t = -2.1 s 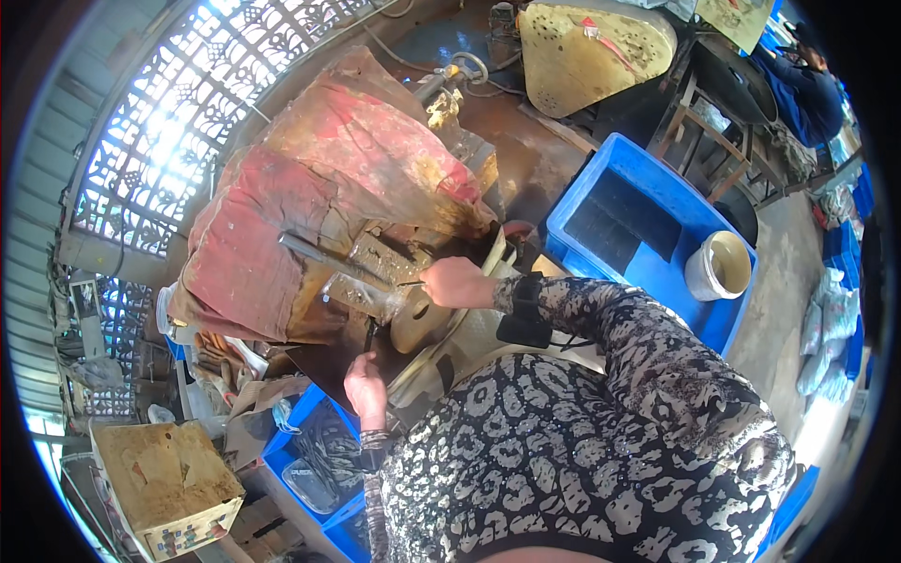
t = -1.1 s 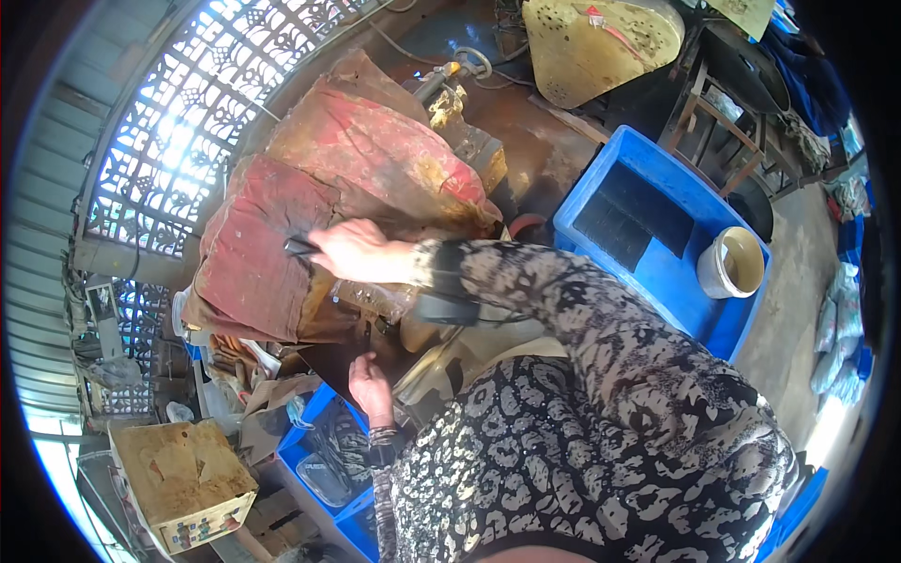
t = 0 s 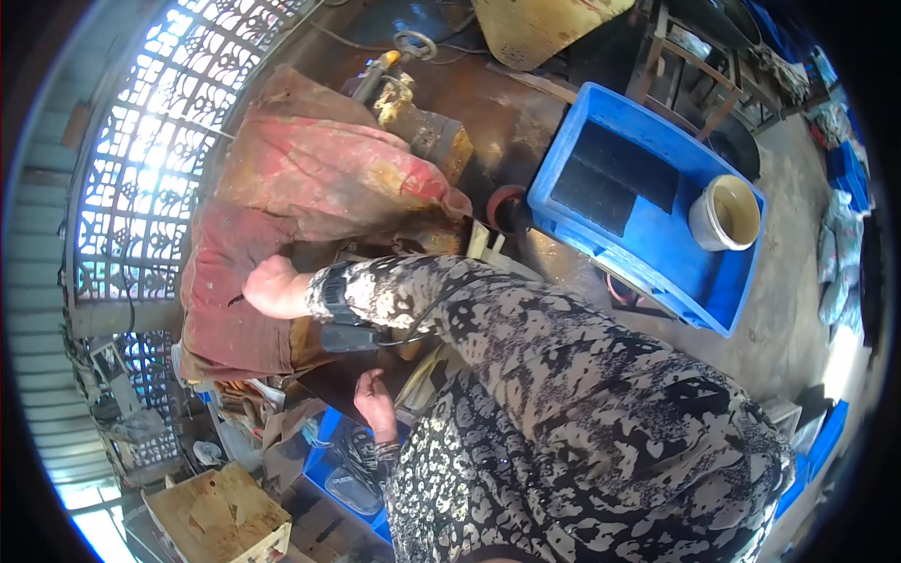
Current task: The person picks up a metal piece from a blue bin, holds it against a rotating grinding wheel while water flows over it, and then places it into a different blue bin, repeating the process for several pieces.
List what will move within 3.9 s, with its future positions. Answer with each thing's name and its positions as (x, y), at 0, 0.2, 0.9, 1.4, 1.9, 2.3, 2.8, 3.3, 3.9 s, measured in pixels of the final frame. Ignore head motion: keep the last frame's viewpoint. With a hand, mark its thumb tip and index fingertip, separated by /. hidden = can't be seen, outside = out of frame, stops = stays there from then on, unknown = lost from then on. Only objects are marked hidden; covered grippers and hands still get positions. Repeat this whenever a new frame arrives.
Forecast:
hinged metal clamp with lever handle: hidden hidden (346, 278) (384, 316) (416, 330) stops
bunch of dark metal blades: (238, 298) (233, 303) (238, 298) (293, 317) (362, 336) (423, 351) (387, 304) (384, 288) (379, 300)
flat dark metal blade: hidden hidden hidden (315, 351) (370, 337) (366, 326) (363, 325) (361, 323) hidden
left hand: (375, 383)/(380, 375) (372, 383)/(377, 378) (367, 379)/(371, 372) (337, 376)/(325, 358) (366, 355)/(361, 351) (378, 340)/(375, 342) (383, 334)/(370, 315) (381, 342)/(377, 340) (387, 337)/(380, 333)
right hand: (268, 296)/(268, 293) (262, 299)/(260, 297) (261, 295)/(263, 293) (384, 378)/(390, 364) (473, 389)/(467, 379) (442, 369)/(446, 358) (394, 322)/(400, 326) (389, 304)/(396, 308) (389, 317)/(401, 310)

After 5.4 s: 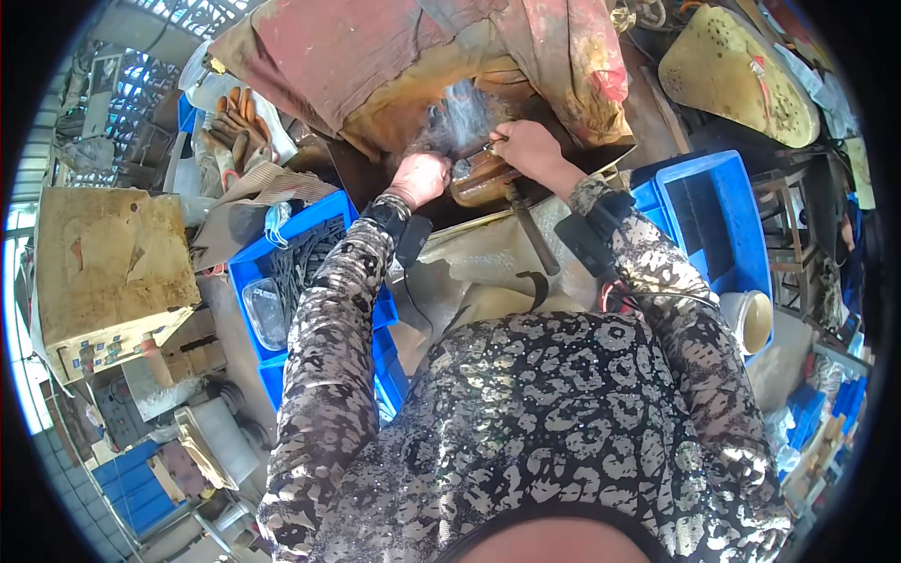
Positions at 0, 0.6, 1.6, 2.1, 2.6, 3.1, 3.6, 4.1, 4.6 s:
hinged metal clamp with lever handle: (507, 187) (507, 187) (507, 187) (507, 187) (473, 111) (476, 88) (468, 98) stops
bunch of dark metal blades: (486, 142) (514, 71) (554, 217) (555, 260) (470, 7) outside (563, 88) (551, 136) (536, 130)
flat dark metal blade: hidden (458, 116) (473, 148) (452, 159) hidden hidden hidden hidden hidden
left hand: (444, 174)/(441, 170) (431, 149)/(425, 150) (446, 162)/(461, 146) (421, 172)/(432, 157) (283, 298)/(279, 287) (331, 282)/(329, 285) (336, 285)/(334, 283) (303, 270)/(312, 270) (337, 204)/(347, 188)
right hand: (492, 141)/(498, 137) (492, 88)/(504, 85) (542, 234)/(530, 223) (535, 275)/(530, 253) (443, 17)/outside outside (550, 101)/(559, 108) (550, 147)/(560, 148) (543, 146)/(552, 144)

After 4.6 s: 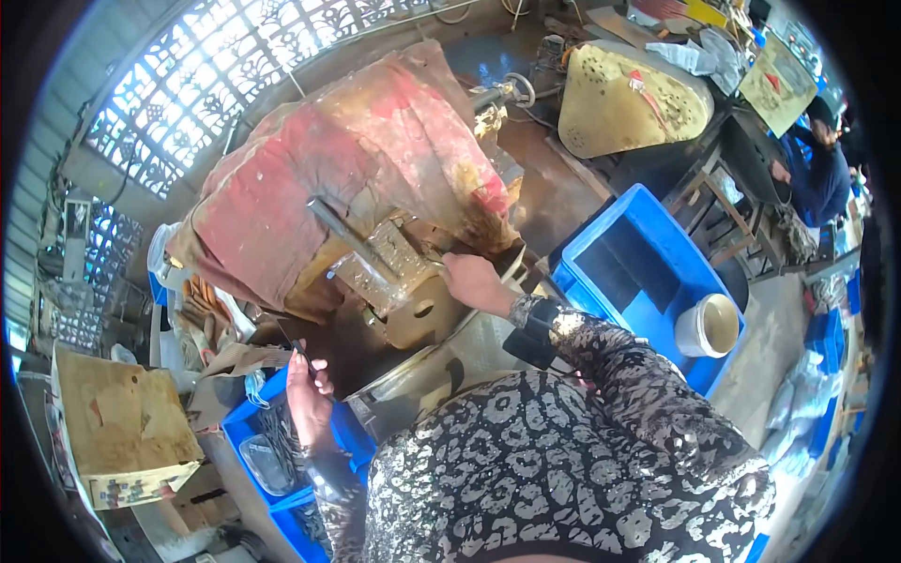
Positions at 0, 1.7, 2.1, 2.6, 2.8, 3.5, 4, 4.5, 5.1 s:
hinged metal clamp with lever handle: (374, 263) (374, 263) (374, 263) (374, 263) (374, 263) (374, 263) (398, 245) (405, 249) (396, 239)
bunch of dark metal blades: (435, 263) (434, 263) (435, 264) (436, 263) (437, 262) (448, 248) (370, 180) (316, 171) (326, 160)
flat dark metal blade: (301, 346) (339, 311) (343, 314) (344, 313) (348, 312) (357, 305) (373, 297) (384, 298) (389, 299)
left hand: (300, 359)/(306, 346) (350, 351)/(347, 320) (352, 347)/(353, 324) (351, 347)/(354, 326) (353, 345)/(357, 324) (364, 341)/(366, 321) (375, 339)/(378, 314) (384, 334)/(393, 319) (391, 333)/(400, 322)
right hand: (444, 274)/(452, 269) (458, 271)/(459, 272) (461, 270)/(461, 271) (461, 269)/(461, 270) (460, 268)/(460, 268) (457, 260)/(463, 258) (377, 194)/(380, 174) (326, 184)/(332, 172) (325, 174)/(338, 163)

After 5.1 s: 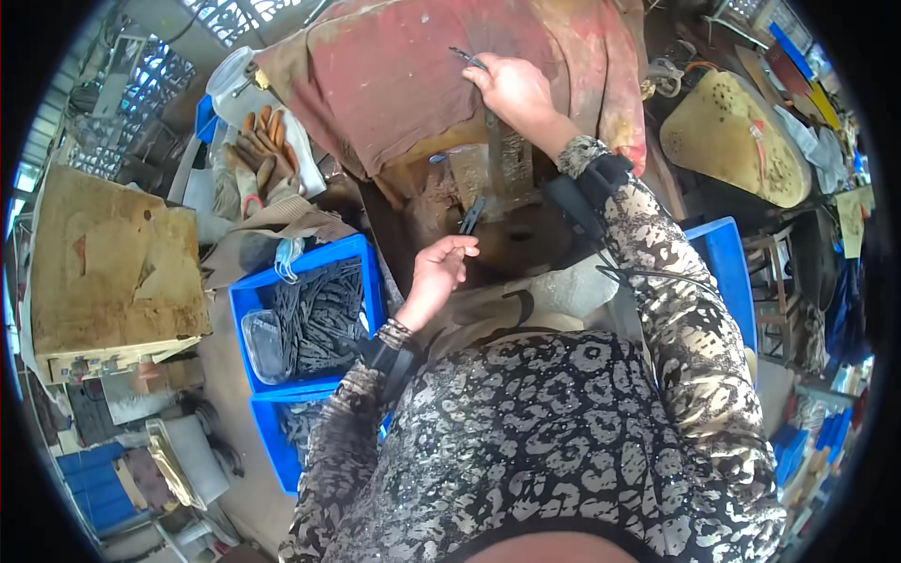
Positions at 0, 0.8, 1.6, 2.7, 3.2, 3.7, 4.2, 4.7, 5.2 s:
hinged metal clamp with lever handle: (496, 162) (524, 230) (532, 254) (531, 253) (531, 253) (505, 192) (495, 165) stops
bunch of dark metal blades: (469, 59) (574, 282) (583, 296) (578, 307) (574, 330) (536, 117) (531, 113) (527, 110) (566, 202)
flat dark metal blade: (472, 217) (441, 178) hidden (495, 206) (500, 210) hidden hidden hidden hidden
left hand: (461, 250)/(474, 243) (448, 210)/(448, 200) (458, 226)/(453, 233) (459, 212)/(477, 202) (465, 223)/(481, 212) (438, 245)/(443, 238) (445, 248)/(433, 250) (427, 249)/(437, 224) (438, 243)/(436, 228)
right hand: (465, 72)/(478, 66) (555, 291)/(555, 274) (572, 309)/(566, 307) (563, 326)/(555, 304) (559, 339)/(560, 318) (513, 136)/(516, 127) (469, 65)/(481, 75) (518, 130)/(521, 128) (566, 211)/(570, 201)

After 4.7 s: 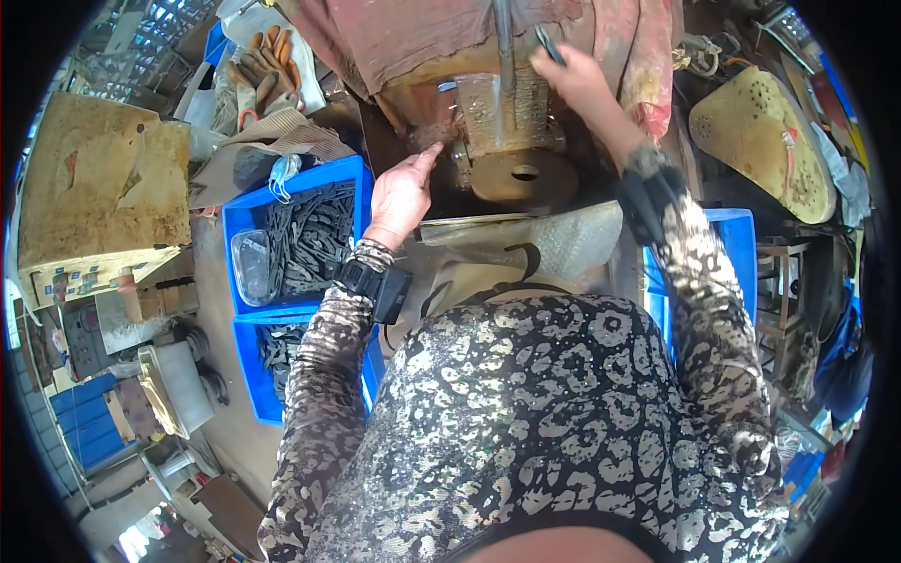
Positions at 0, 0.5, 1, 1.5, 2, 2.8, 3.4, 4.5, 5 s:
bunch of dark metal blades: (549, 46) (581, 150) (579, 148) (579, 143) (582, 139) (588, 135) hidden (582, 137) (604, 94)
left hand: (424, 174)/(439, 150) (436, 169)/(436, 153) (322, 228)/(320, 222) (339, 234)/(339, 227) (342, 216)/(340, 220) (292, 236)/(295, 235) (303, 319)/(302, 320) (281, 280)/(283, 275) (454, 151)/(450, 145)
right hand: (537, 64)/(540, 64) (579, 158)/(584, 149) (575, 154)/(580, 145) (576, 154)/(580, 146) (574, 155)/(573, 151) (578, 151)/(578, 143) unknown

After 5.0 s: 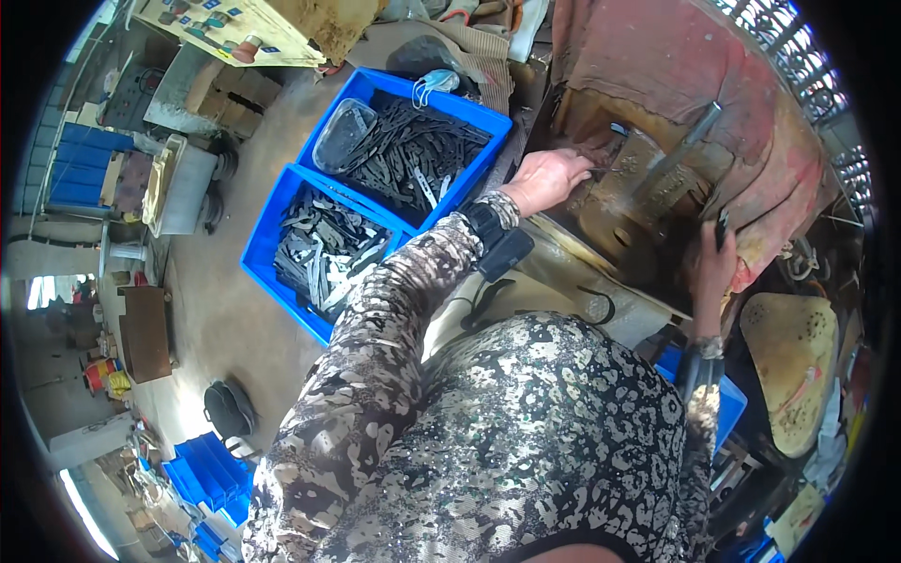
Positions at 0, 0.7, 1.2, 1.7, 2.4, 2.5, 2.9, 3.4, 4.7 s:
hinged metal clamp with lever handle: (660, 172) (660, 177) (666, 164) (658, 162) (654, 168) (654, 176) (646, 212) (627, 243) (631, 245)
bunch of dark metal blades: (721, 229) (730, 105) (730, 101) (725, 101) (725, 100) (729, 120) (669, 276) (609, 318) (682, 262)
flat dark metal blade: hidden (605, 144) (603, 160) (597, 164) (592, 133) (597, 133) (615, 131) hidden (619, 160)
left hand: (588, 178)/(588, 171) (572, 179)/(589, 161) (576, 177)/(592, 162) (571, 175)/(585, 162) (557, 161)/(582, 148) (559, 159)/(583, 145) (587, 158)/(605, 147) (580, 180)/(574, 180) (610, 177)/(625, 157)
right hand: (705, 225)/(705, 226) (715, 101)/(725, 103) (713, 99)/(718, 99) (709, 96)/(713, 96) (705, 99)/(708, 99) (706, 122)/(708, 120) (646, 272)/(657, 261) (592, 323)/(605, 304) (669, 269)/(664, 262)

